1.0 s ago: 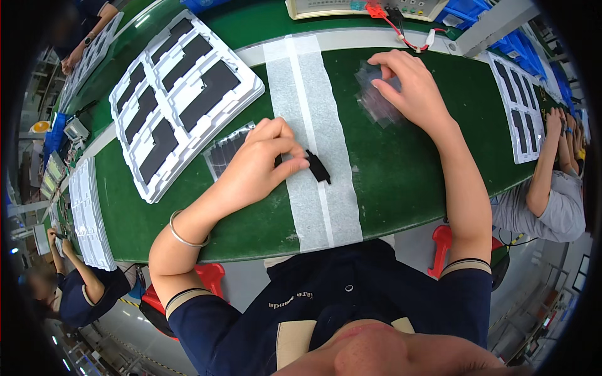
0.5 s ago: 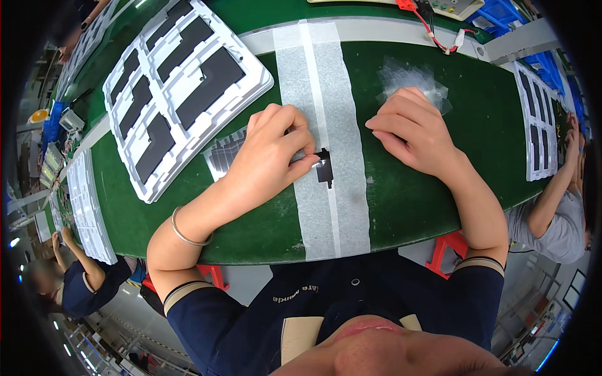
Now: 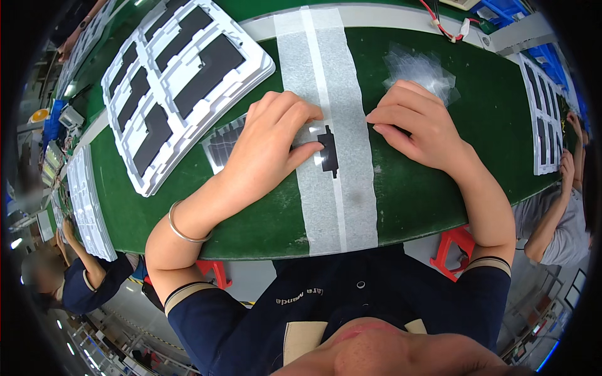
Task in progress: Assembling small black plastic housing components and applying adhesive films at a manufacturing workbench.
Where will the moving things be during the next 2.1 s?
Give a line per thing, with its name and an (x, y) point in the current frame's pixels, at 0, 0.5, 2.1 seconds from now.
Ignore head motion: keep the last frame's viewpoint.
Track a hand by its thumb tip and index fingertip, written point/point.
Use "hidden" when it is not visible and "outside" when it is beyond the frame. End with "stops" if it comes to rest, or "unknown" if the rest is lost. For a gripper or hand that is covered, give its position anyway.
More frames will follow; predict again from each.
black L-shaped plastic housing: (123, 67) hidden (119, 90)
left hand: (311, 149)/(317, 121) (125, 73)/(125, 63) (123, 105)/(120, 99)
right hand: (380, 128)/(379, 119) (377, 130)/(376, 126) (367, 121)/(368, 115)

